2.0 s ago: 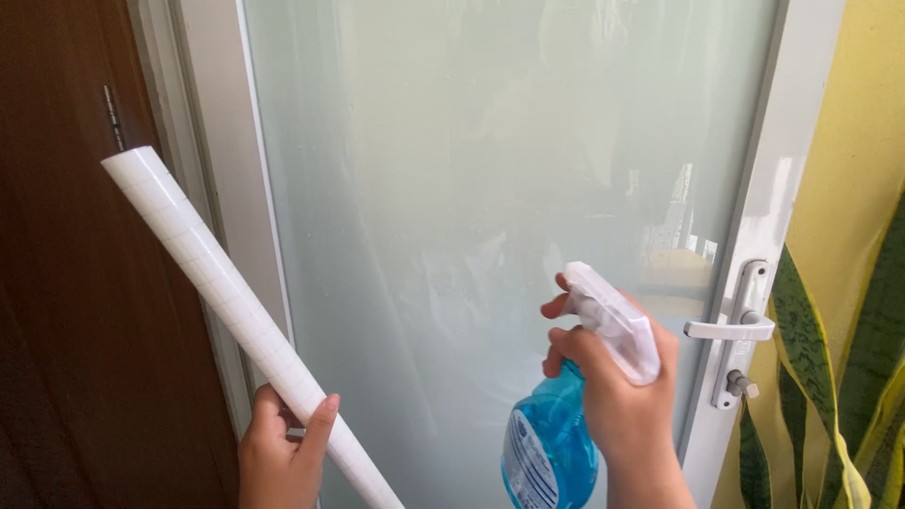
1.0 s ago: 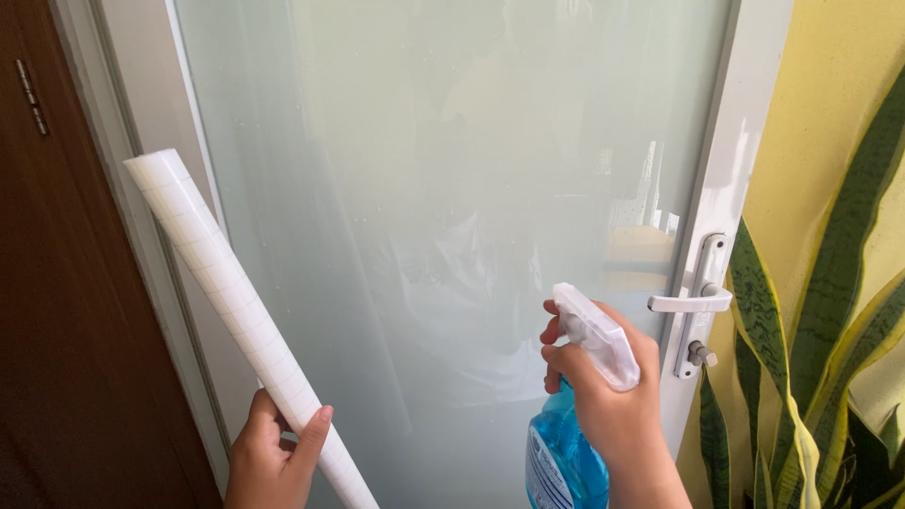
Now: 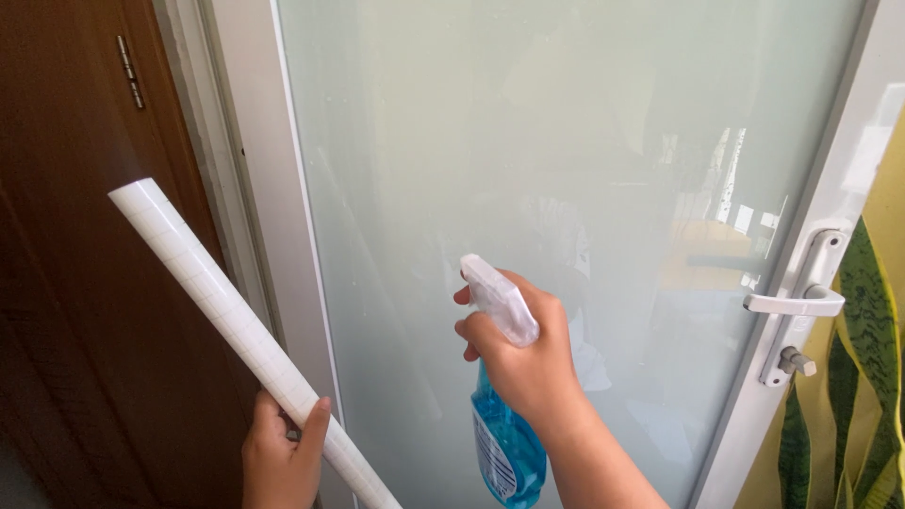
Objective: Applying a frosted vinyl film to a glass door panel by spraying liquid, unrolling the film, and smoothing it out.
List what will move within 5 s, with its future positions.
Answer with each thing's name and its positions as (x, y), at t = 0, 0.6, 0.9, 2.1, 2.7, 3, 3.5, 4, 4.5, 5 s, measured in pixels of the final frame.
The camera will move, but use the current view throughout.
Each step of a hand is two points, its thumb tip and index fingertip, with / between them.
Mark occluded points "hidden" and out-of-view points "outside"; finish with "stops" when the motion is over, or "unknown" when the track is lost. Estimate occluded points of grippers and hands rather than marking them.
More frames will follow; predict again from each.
white roll of vinyl film: (254, 345) (237, 355) (235, 360) (265, 369) (315, 354) (340, 354) (353, 343) (404, 336) (450, 334) (432, 329)
blue spray bottle with white trigger: (502, 389) (406, 292) (411, 413) (442, 439) (561, 411) (579, 415) (649, 405) (680, 436) (696, 400) (661, 410)
left hand: (323, 404)/(302, 400) (310, 405)/(289, 398) (305, 412)/(287, 410) (326, 422)/(308, 415) (366, 412)/(349, 421) (386, 412)/(369, 422) (400, 411)/(383, 416) (444, 405)/(425, 413) (484, 417)/(462, 420) (470, 418)/(447, 418)
right hand: (469, 324)/(456, 292) (360, 218)/(370, 227) (360, 340)/(365, 343) (395, 371)/(391, 369) (525, 348)/(507, 325) (554, 363)/(535, 319) (643, 345)/(637, 321) (661, 375)/(654, 362) (684, 331)/(699, 315) (660, 331)/(663, 326)

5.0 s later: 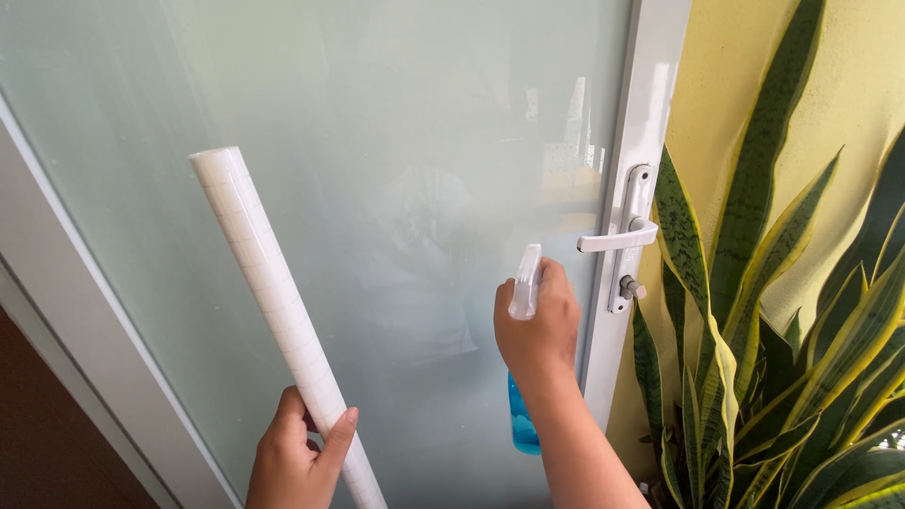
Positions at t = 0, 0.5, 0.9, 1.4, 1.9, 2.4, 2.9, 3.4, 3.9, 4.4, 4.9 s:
white roll of vinyl film: (293, 331) (296, 328) (296, 334) (302, 337) (298, 343) (289, 343) (193, 350) (202, 349) (193, 364) (155, 382) (106, 405)
blue spray bottle with white trigger: (527, 361) (531, 324) (533, 375) (549, 408) (536, 453) (548, 425) (523, 387) (532, 409) (514, 444) (483, 422) (433, 443)
left hand: (350, 415)/(328, 421) (349, 411)/(327, 422) (352, 415)/(328, 424) (358, 418)/(336, 424) (355, 420)/(334, 426) (345, 417)/(323, 427) (279, 410)/(259, 425) (288, 412)/(265, 423) (276, 422)/(256, 430) (245, 435)/(222, 450) (206, 451)/(182, 468)
right hand: (517, 286)/(521, 280) (533, 245)/(543, 237) (527, 304)/(533, 298) (538, 338)/(548, 323) (521, 389)/(528, 370) (539, 362)/(546, 343) (512, 333)/(509, 314) (526, 361)/(528, 332) (487, 394)/(479, 368) (458, 382)/(451, 351) (403, 399)/(393, 374)

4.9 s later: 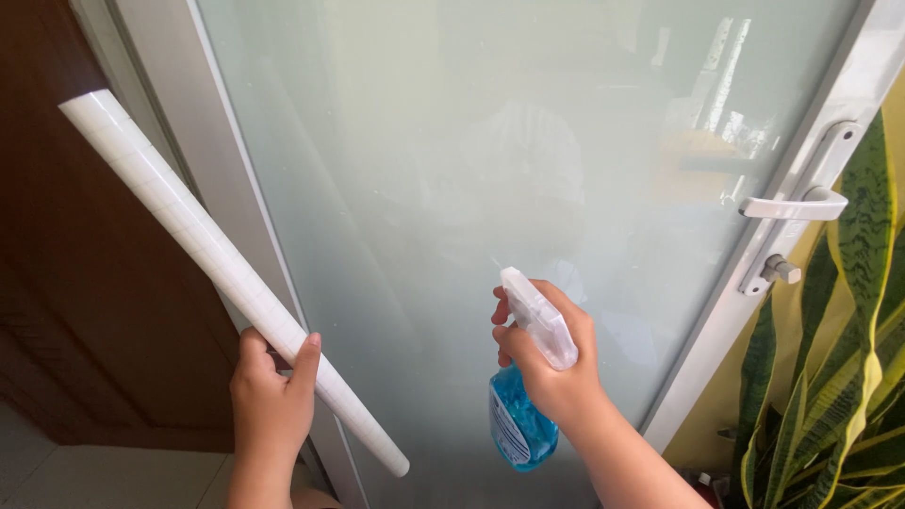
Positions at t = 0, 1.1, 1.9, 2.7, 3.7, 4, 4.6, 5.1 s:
white roll of vinyl film: (238, 283) (203, 293) (195, 293) (226, 284) (324, 265) (349, 262) (370, 259) (371, 251)
blue spray bottle with white trigger: (527, 380) (450, 357) (428, 392) (511, 424) (664, 425) (674, 457) (724, 459) (761, 463)
left hand: (312, 340)/(291, 350) (285, 345)/(264, 353) (281, 348)/(259, 360) (307, 352)/(285, 355) (384, 344)/(363, 348) (406, 346)/(384, 348) (421, 347)/(399, 349) (419, 341)/(392, 339)
right hand: (503, 332)/(495, 307) (415, 311)/(404, 292) (373, 341)/(368, 333) (453, 372)/(441, 362) (638, 375)/(624, 340) (627, 404)/(617, 401) (688, 403)/(675, 368) (726, 400)/(716, 371)

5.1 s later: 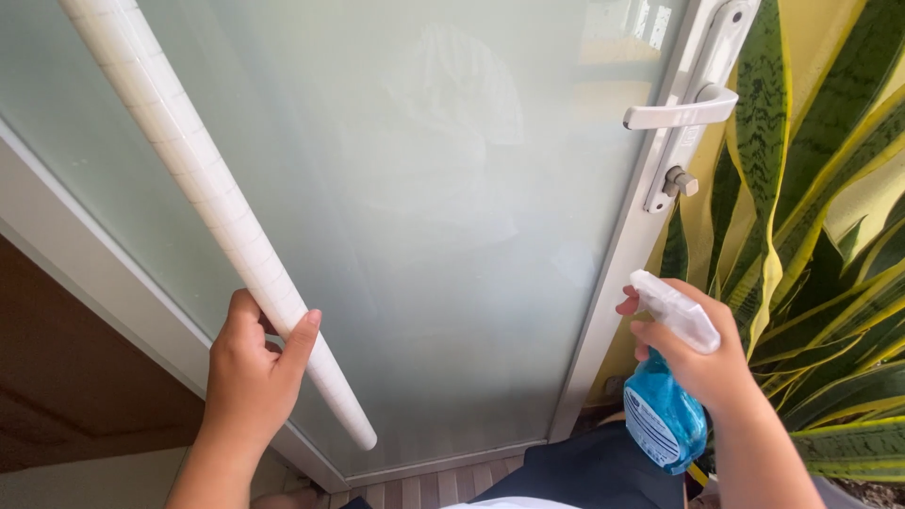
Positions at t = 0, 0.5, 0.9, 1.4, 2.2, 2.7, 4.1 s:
white roll of vinyl film: (235, 226) (234, 338) (238, 343) (209, 353) (149, 380) (104, 382) (105, 404)
blue spray bottle with white trigger: (666, 380) (639, 407) (644, 441) (626, 461) (552, 434) (488, 421) (397, 417)
left hand: (313, 318)/(285, 320) (335, 384)/(315, 370) (327, 384)/(308, 376) (297, 390)/(274, 381) (252, 407)/(227, 399) (238, 416)/(214, 411) (235, 430)/(215, 428)
right hand: (634, 324)/(625, 297) (623, 369)/(641, 329) (629, 415)/(630, 393) (598, 440)/(589, 425) (524, 417)/(506, 398) (462, 403)/(437, 388) (351, 393)/(352, 384)

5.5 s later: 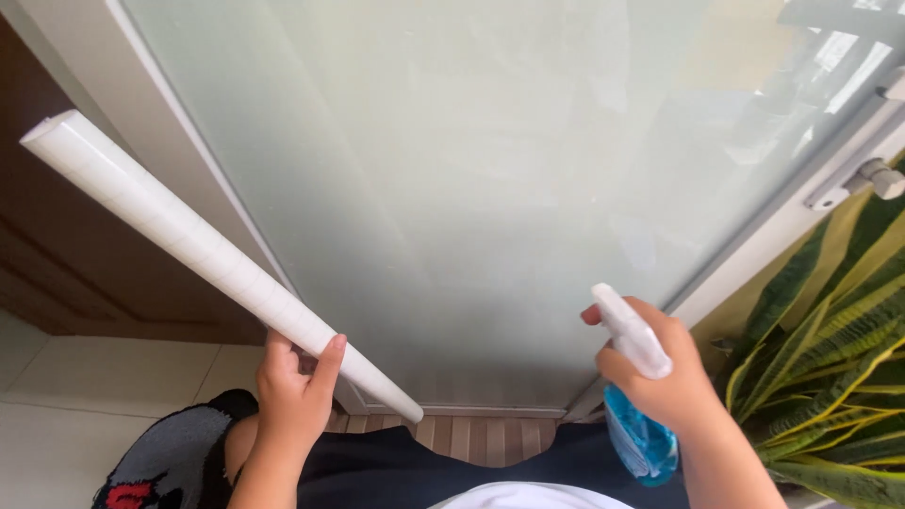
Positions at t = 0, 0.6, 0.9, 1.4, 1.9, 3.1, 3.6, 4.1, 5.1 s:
white roll of vinyl film: (223, 269) (288, 267) (288, 272) (263, 275) (249, 283) (190, 310) (183, 310) (222, 291) (241, 297)
blue spray bottle with white trigger: (636, 399) (740, 456) (751, 469) (678, 444) (634, 426) (482, 426) (523, 412) (628, 418) (650, 437)
left hand: (338, 342)/(319, 331) (377, 333)/(357, 323) (372, 333)/(351, 319) (358, 337)/(336, 323) (348, 341)/(326, 325) (303, 357)/(279, 351) (301, 360)/(278, 355) (327, 347)/(306, 335) (334, 351)/(310, 340)
right hand: (610, 360)/(588, 327) (707, 402)/(693, 377) (710, 406)/(694, 384) (635, 393)/(632, 390) (590, 383)/(562, 361) (430, 392)/(411, 379) (479, 388)/(470, 382) (585, 393)/(573, 382) (605, 407)/(603, 400)

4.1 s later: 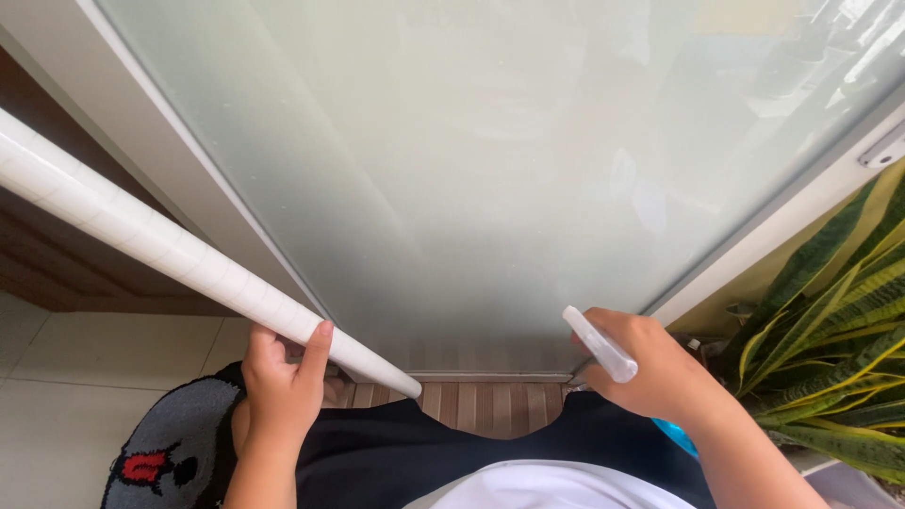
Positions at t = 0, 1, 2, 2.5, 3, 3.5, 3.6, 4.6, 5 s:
white roll of vinyl film: (205, 271) (228, 277) (190, 298) (198, 297) (294, 252) (479, 261) (494, 269) (428, 207) (250, 226)
blue spray bottle with white trigger: (645, 396) (667, 414) (485, 390) (640, 348) (820, 430) outside outside hidden hidden
left hand: (324, 327)/(301, 315) (332, 331)/(306, 319) (310, 340)/(288, 337) (311, 338)/(288, 329) (404, 335)/(385, 315) (532, 346)/(521, 317) (540, 347)/(531, 321) (527, 323)/(513, 295) (431, 241)/(411, 220)
right hand: (599, 371)/(586, 359) (619, 383)/(617, 376) (451, 377)/(457, 367) (596, 315)/(607, 315) (809, 370)/(857, 365) outside outside outside (722, 272)/(707, 241)

